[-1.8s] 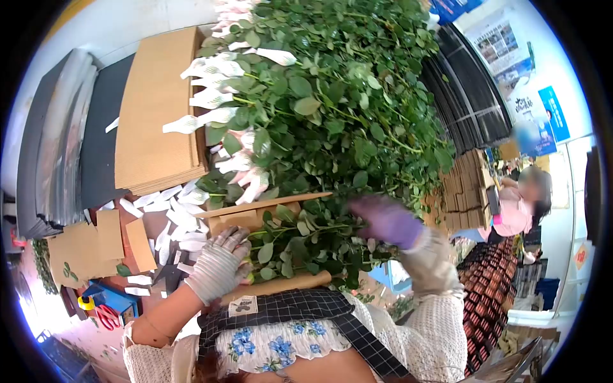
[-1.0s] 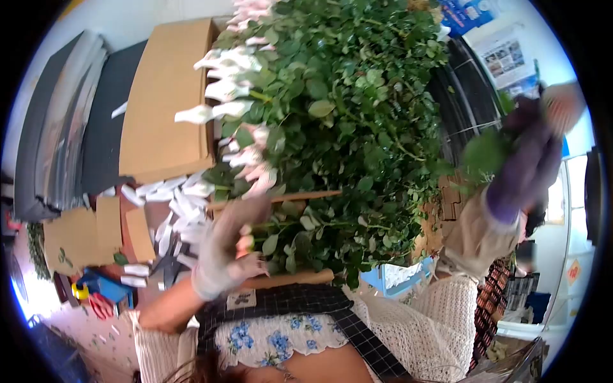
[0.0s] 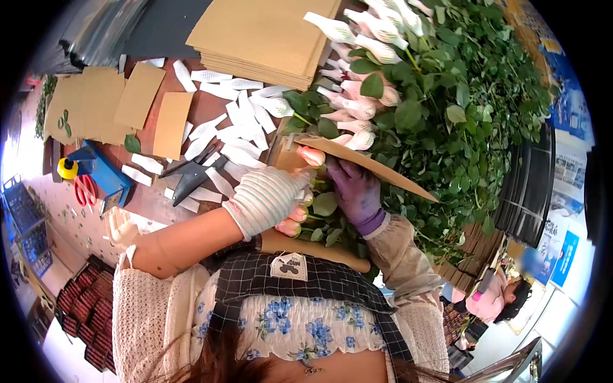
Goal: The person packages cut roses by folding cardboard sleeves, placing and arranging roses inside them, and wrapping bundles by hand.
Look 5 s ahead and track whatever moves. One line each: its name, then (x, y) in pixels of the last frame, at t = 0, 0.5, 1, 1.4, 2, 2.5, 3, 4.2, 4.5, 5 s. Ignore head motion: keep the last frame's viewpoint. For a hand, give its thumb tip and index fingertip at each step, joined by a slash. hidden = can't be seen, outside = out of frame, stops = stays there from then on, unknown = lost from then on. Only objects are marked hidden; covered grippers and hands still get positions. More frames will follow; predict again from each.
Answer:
peach rose with leafy stem: (326, 161) (323, 162) (341, 174) (359, 186) hidden hidden hidden hidden hidden hidden
corrugated cardboard sheet: hidden hidden hidden hidden (331, 203) (326, 193) (343, 205) (352, 213) stops
small cardboard strip: (172, 124) (172, 124) (172, 124) (172, 124) (172, 124) (173, 131) (316, 196) (332, 204) stops
leafy roses with white netted buds: hidden hidden hidden hidden hidden hidden hidden hidden (444, 65) (560, 159)
left hand: (300, 202)/(298, 184) (272, 173)/(275, 152) (307, 195)/(319, 177) (300, 197)/(319, 177) (262, 165)/(275, 146) (169, 124)/(158, 111) (309, 181)/(298, 181) (317, 238)/(334, 194) (312, 236)/(329, 195) (312, 240)/(327, 197)
right hand: (340, 177)/(329, 155) (339, 177)/(329, 153) (338, 177)/(329, 155) (358, 282)/(350, 263) (306, 232)/(306, 188) (310, 223)/(317, 180) (340, 214)/(343, 190) (450, 146)/(436, 127) (424, 54)/(426, 54) (575, 149)/(575, 144)

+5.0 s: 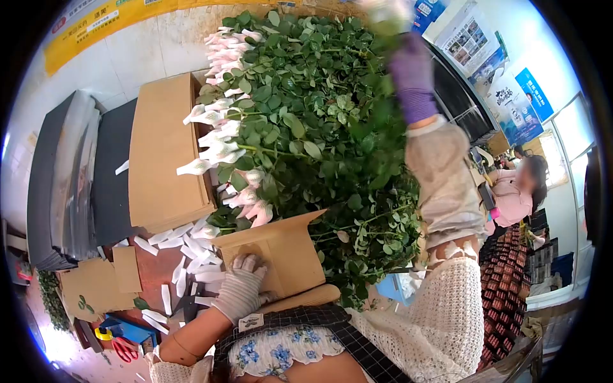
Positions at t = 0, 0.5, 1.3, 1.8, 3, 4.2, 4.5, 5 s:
leafy roses with white netted buds: (393, 67) (363, 84) (293, 127) (294, 126) (294, 126) (294, 126) hidden hidden
peach rose with leafy stem: hidden hidden hidden hidden hidden (370, 101) (454, 52) (299, 223)
white foam net sleeve: hidden hidden hidden hidden hidden (369, 82) (341, 117) (258, 227)
left hand: (274, 298)/(264, 266) (273, 296)/(263, 264) (273, 298)/(264, 265) (273, 291)/(264, 266) (225, 177)/(222, 150) (237, 206)/(234, 200) (275, 173)/(261, 128) (217, 199)/(280, 194)
right hand: (385, 45)/(384, 40) (349, 82)/(342, 70) (294, 157)/(291, 134) (250, 175)/(254, 165) (310, 165)/(309, 156) (368, 91)/(366, 84) (457, 30)/(463, 4) (297, 215)/(276, 200)

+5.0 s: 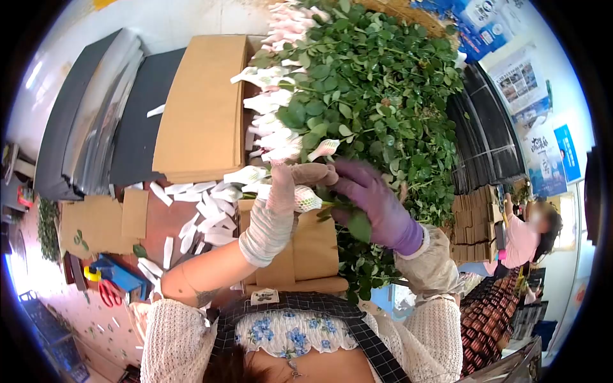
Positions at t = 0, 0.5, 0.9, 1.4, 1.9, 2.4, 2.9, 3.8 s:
peach rose with leafy stem: (340, 206) (351, 213) (438, 195) (299, 279) (313, 272) stops
white foam net sleeve: (302, 198) (264, 219) (250, 210) hidden hidden hidden hidden hidden
rose with netted bud: (350, 142) (350, 142) (350, 142) (350, 142) (350, 142) (536, 147) (381, 143) (331, 193)
left hand: (269, 158)/(330, 171) (301, 233)/(294, 178) (272, 250)/(258, 176) (278, 261)/(276, 256) (272, 281)/(274, 274) (270, 284)/(274, 275) (267, 285)/(271, 275) (261, 276)/(272, 275)
right hand: (340, 197)/(326, 176) (347, 229)/(336, 200) (440, 203)/(434, 182) (310, 282)/(294, 278) (370, 131)/(360, 117) (555, 140)/(561, 130) (361, 145)/(348, 130) (307, 103)/(307, 97)

